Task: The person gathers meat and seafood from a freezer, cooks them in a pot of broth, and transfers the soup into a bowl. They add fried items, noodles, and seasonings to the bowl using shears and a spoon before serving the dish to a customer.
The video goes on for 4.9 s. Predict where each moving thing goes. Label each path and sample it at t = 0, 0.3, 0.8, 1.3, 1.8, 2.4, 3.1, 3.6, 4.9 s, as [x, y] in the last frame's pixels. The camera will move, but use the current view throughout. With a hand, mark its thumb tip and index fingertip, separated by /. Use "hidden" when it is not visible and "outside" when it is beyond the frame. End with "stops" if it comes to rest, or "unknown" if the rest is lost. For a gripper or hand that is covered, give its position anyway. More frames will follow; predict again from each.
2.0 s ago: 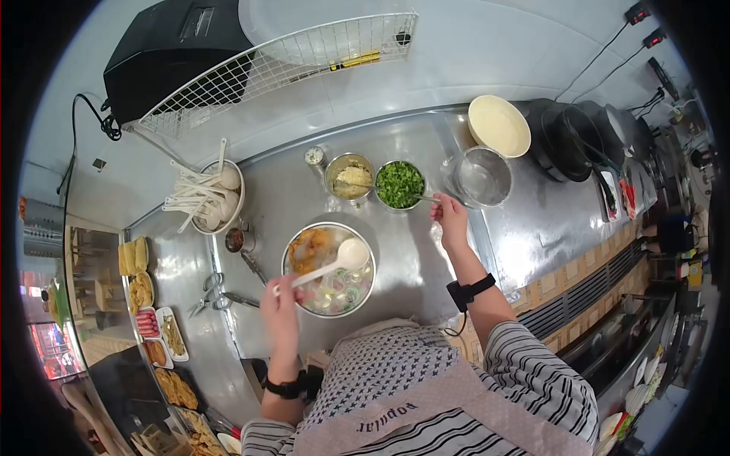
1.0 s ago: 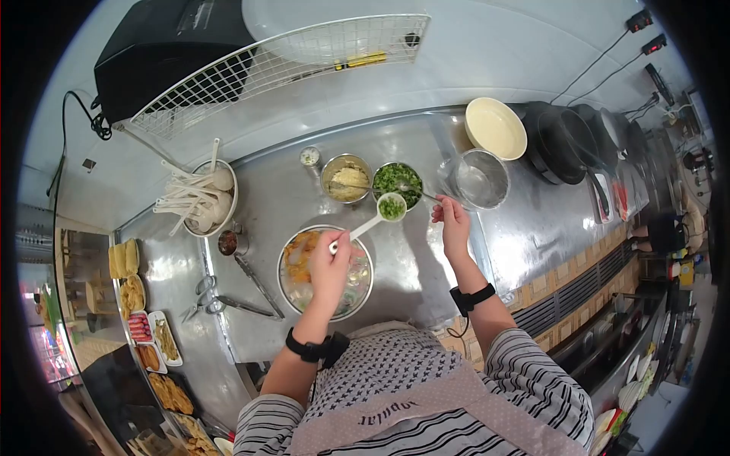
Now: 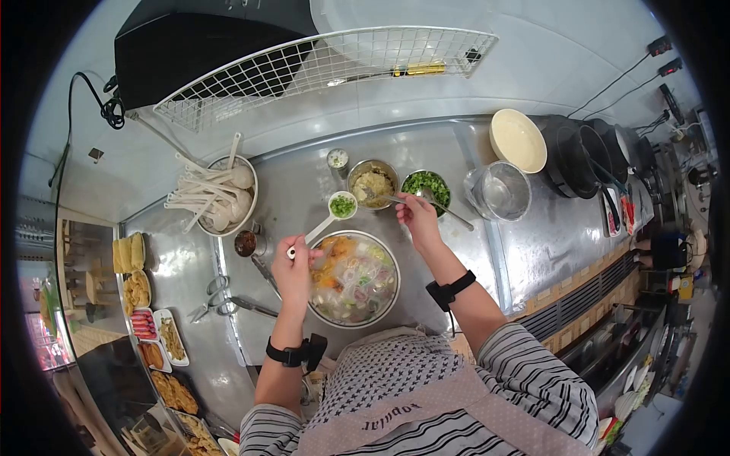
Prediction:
white plastic ladle spoon: [324, 223] [339, 211] [326, 214] [303, 283] [326, 303] stops
short metal spoon: [383, 198] [388, 206] [385, 183] [383, 197] stops
metal seasoning shaker: [339, 162] [339, 162] [339, 162] [331, 166] [370, 262] [365, 258] [431, 264] stops
small metal cup of chili sauce: [248, 243] [248, 243] [248, 243] [248, 243] [248, 243] [248, 243] [246, 243] [303, 298] [288, 278]
small metal sauce spoon: hidden hidden hidden hidden hidden hidden hidden [304, 309] [305, 291]
left hand: [301, 239]/[305, 239] [315, 225]/[318, 226] [294, 237]/[299, 236] [271, 309]/[278, 305] [301, 325]/[305, 322] [300, 332]/[305, 324] [255, 250]/[221, 241] [311, 318]/[269, 287] [302, 293]/[257, 268]
right hand: [408, 198]/[399, 196] [411, 221]/[403, 209] [402, 192]/[403, 185] [322, 167]/[329, 147] [353, 292]/[357, 268] [357, 284]/[360, 267] [436, 278]/[450, 256] [314, 320]/[311, 303] [322, 311]/[316, 291]

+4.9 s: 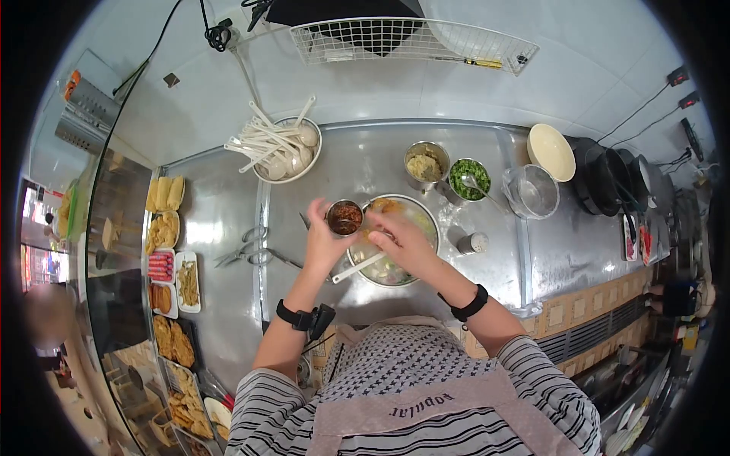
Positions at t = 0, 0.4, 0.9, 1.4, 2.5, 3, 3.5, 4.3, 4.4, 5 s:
white plastic ladle spoon: [371, 260] [371, 260] [374, 257] [241, 392] [93, 409] hidden hidden hidden hidden hidden
large bowl of soup: [392, 239] [392, 239] [390, 242] [250, 352] [79, 395] hidden hidden hidden hidden hidden
small metal cup of chili sauce: [344, 218] [333, 193] [330, 191] [330, 191] [330, 191] [330, 191] [330, 191] hidden hidden hidden
small metal sauce spoon: [362, 228] [347, 197] [348, 196] hidden hidden hidden hidden hidden hidden hidden
white tray of meat and seafood: [630, 238] [630, 238] [630, 238] [630, 238] [630, 238] [630, 238] [630, 238] [633, 239] [638, 239] [662, 200]
red-handled metal tongs: [644, 238] [644, 238] [644, 238] [644, 238] [644, 238] [644, 238] [644, 238] [648, 230] [645, 226] [665, 192]
left hand: [356, 232]/[321, 199] [342, 206]/[320, 178] [370, 287]/[353, 232] [286, 416]/[186, 358] [107, 435]/[94, 421] unknown
right hand: [381, 237]/[378, 219] [447, 215]/[442, 209] [443, 210]/[422, 204] [261, 234]/[237, 257] unknown

